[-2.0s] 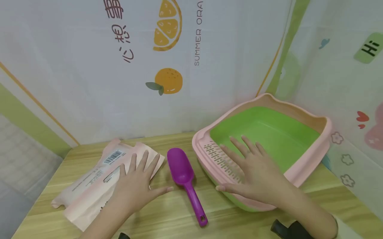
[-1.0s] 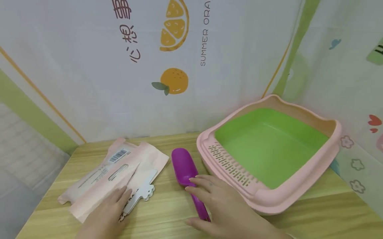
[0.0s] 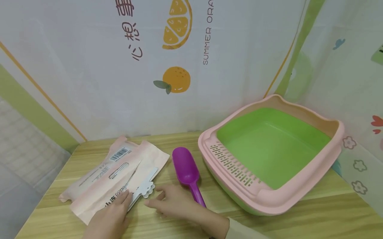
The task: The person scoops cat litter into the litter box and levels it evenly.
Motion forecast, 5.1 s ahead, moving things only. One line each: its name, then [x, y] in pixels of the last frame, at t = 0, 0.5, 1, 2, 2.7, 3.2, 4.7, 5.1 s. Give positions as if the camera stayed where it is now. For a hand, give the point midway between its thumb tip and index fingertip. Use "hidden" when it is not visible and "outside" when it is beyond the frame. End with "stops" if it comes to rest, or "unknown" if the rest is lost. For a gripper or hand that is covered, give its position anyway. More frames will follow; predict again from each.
white sealing clip: [142, 189] [142, 188] [141, 188] [141, 188] [143, 189] [149, 191] [155, 199] [155, 199]
left hand: [128, 207] [128, 207] [127, 207] [117, 219] stops
right hand: [146, 196] [142, 192] [143, 185] [142, 186] [145, 188] [151, 191] [155, 195] [156, 195]

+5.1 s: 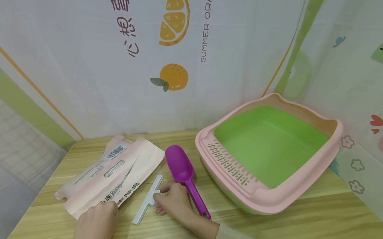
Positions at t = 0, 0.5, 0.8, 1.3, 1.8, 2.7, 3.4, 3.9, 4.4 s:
white sealing clip: [149, 199] [149, 198] [148, 199] [138, 210] stops
left hand: [111, 217] [116, 214] [117, 206] [115, 199] [117, 198] [124, 205] [129, 201] [126, 202] [123, 200]
right hand: [152, 194] [150, 192] [149, 189] [143, 191] [136, 190] [133, 193] stops

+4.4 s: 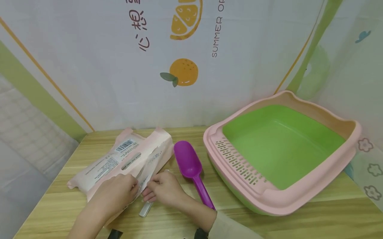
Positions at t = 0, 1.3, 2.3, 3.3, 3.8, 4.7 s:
pink cat litter bag: [120, 167] [122, 167] [126, 170] [119, 159] [117, 157] [116, 156]
left hand: [131, 193] [129, 189] [122, 178] [94, 158] [97, 151] [96, 148]
right hand: [141, 187] [142, 190] [143, 193] [144, 191] [143, 190] [175, 183]

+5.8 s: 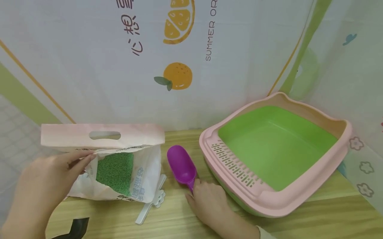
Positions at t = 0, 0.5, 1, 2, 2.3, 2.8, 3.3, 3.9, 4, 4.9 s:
purple plastic scoop: [187, 178] [189, 177] [185, 176] [193, 174] [181, 180] [155, 184] [150, 185] [150, 190] [149, 189] [141, 189]
left hand: [86, 155] [88, 156] [91, 158] [93, 158] [94, 158] [95, 159] [95, 162] stops
right hand: [189, 195] [191, 192] [189, 187] [204, 192] [194, 195] [165, 195] [160, 197] [162, 202] [161, 201] [147, 193]

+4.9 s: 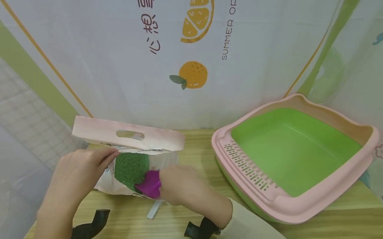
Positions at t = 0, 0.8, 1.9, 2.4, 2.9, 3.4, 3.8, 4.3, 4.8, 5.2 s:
pink cat litter bag: [132, 160] [131, 160] [131, 159] [131, 160] [130, 159] [128, 157] [127, 156] [127, 154] stops
purple plastic scoop: [155, 185] [148, 182] [142, 176] [139, 173] [136, 171] [138, 171] [140, 171] [143, 171] stops
left hand: [112, 158] [111, 158] [112, 160] [114, 160] [114, 158] [111, 155] [110, 154] [110, 150] [110, 146] [109, 146]
right hand: [161, 190] [154, 189] [147, 184] [142, 181] [139, 180] [143, 183] [144, 179] [149, 184] [149, 185] [150, 180]

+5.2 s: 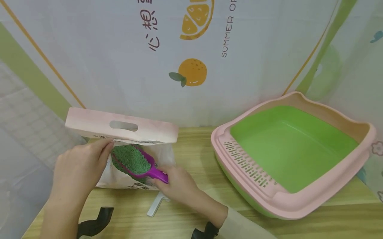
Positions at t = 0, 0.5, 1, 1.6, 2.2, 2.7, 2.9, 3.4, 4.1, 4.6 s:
purple plastic scoop: [144, 169] [145, 169] [151, 171] [168, 173] [197, 175] [232, 167] [245, 163] [270, 149] [291, 142] [303, 141]
right hand: [150, 178] [154, 182] [159, 185] [177, 189] [208, 191] [245, 183] [258, 179] [283, 164] [304, 155] [317, 154]

